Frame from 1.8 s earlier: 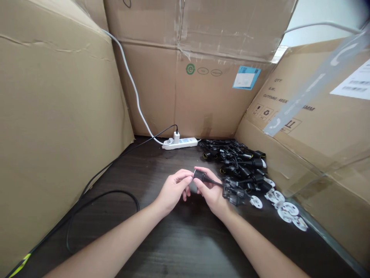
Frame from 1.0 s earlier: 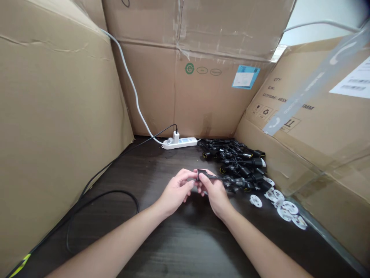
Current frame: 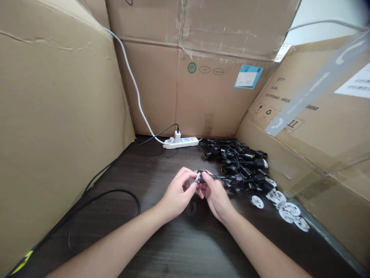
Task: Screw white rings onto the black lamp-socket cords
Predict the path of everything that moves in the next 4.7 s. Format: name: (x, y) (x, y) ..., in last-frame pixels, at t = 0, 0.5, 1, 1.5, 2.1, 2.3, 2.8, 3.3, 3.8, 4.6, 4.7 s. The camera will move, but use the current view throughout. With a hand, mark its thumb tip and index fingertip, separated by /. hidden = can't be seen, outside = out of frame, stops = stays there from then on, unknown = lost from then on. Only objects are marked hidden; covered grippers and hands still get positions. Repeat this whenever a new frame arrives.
black three-headed miniature lamp post: (217, 178) (217, 178) (218, 178) (218, 181) (218, 180) (218, 179) (208, 183) (172, 169) (166, 179) stops
white round base ring: (198, 178) (196, 176) (199, 178) (201, 185) (201, 185) (200, 184) (199, 189) (193, 177) (191, 185) (191, 186) (191, 188)
left hand: (199, 182)/(202, 181) (198, 180)/(197, 181) (201, 183)/(202, 182) (197, 186)/(204, 189) (197, 186)/(201, 190) (198, 186)/(201, 193) (203, 194)/(200, 182) (191, 172)/(192, 176) (187, 172)/(189, 183) stops
right hand: (202, 172)/(195, 176) (201, 173)/(194, 174) (201, 173)/(195, 179) (200, 176)/(199, 184) (200, 176)/(198, 184) (198, 177)/(196, 183) (194, 191)/(197, 195) (191, 182)/(189, 184) (190, 183)/(191, 190) (191, 183)/(192, 193) (191, 183)/(193, 194)

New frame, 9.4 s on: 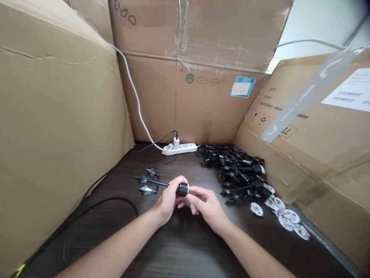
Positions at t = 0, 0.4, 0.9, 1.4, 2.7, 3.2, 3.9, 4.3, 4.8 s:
white round base ring: (188, 189) (189, 195) (188, 195) (189, 195) (188, 193) (179, 195) (183, 196) (188, 194) (187, 195)
right hand: (187, 194)/(182, 196) (188, 191)/(187, 202) (186, 193)/(186, 203) (187, 191)/(187, 201) (187, 193)/(185, 196) (189, 210)/(181, 200) (189, 196)/(181, 199) (186, 196)/(184, 202) (184, 196)/(185, 201)

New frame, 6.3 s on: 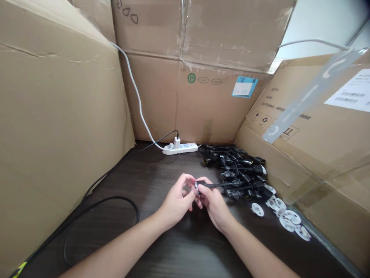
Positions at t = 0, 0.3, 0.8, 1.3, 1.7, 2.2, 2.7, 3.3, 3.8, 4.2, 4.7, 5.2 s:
black three-headed miniature lamp post: (217, 185) (216, 184) (208, 180) (208, 178) (207, 179) (210, 179) (209, 181) (210, 183) (217, 192) (217, 195) stops
white round base ring: (197, 188) (199, 187) (200, 190) (203, 192) (202, 192) (201, 192) (202, 191) (202, 190) (194, 183) stops
left hand: (199, 188)/(196, 184) (199, 191)/(197, 188) (199, 193)/(201, 202) (199, 195)/(197, 195) (196, 193)/(195, 194) (197, 192)/(192, 194) (195, 192)/(196, 193) (199, 192)/(198, 194) (195, 182)/(194, 186) (195, 182)/(195, 186) (196, 184)/(196, 189) (193, 179)/(195, 187)
right hand: (197, 184)/(195, 187) (201, 181)/(197, 188) (203, 180)/(199, 195) (204, 182)/(199, 193) (202, 181)/(198, 192) (201, 183)/(197, 192) (202, 182)/(197, 198) (202, 182)/(197, 195) (193, 188)/(193, 175) stops

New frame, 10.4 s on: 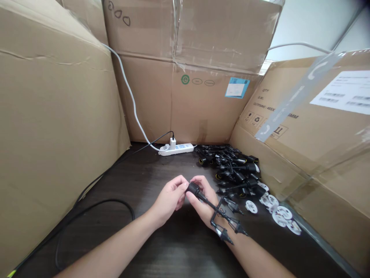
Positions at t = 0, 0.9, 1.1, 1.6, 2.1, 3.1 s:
black three-headed miniature lamp post: (213, 206) (216, 193) stops
white round base ring: (187, 188) (200, 196) (200, 196) (199, 195) (199, 196) (195, 196)
left hand: (190, 181)/(185, 191) (196, 200)/(196, 200) (197, 201)/(198, 202) (198, 199)/(198, 202) (197, 199)/(199, 202) (201, 195)/(196, 202)
right hand: (188, 194)/(191, 185) (201, 183)/(198, 197) (199, 183)/(196, 197) stops

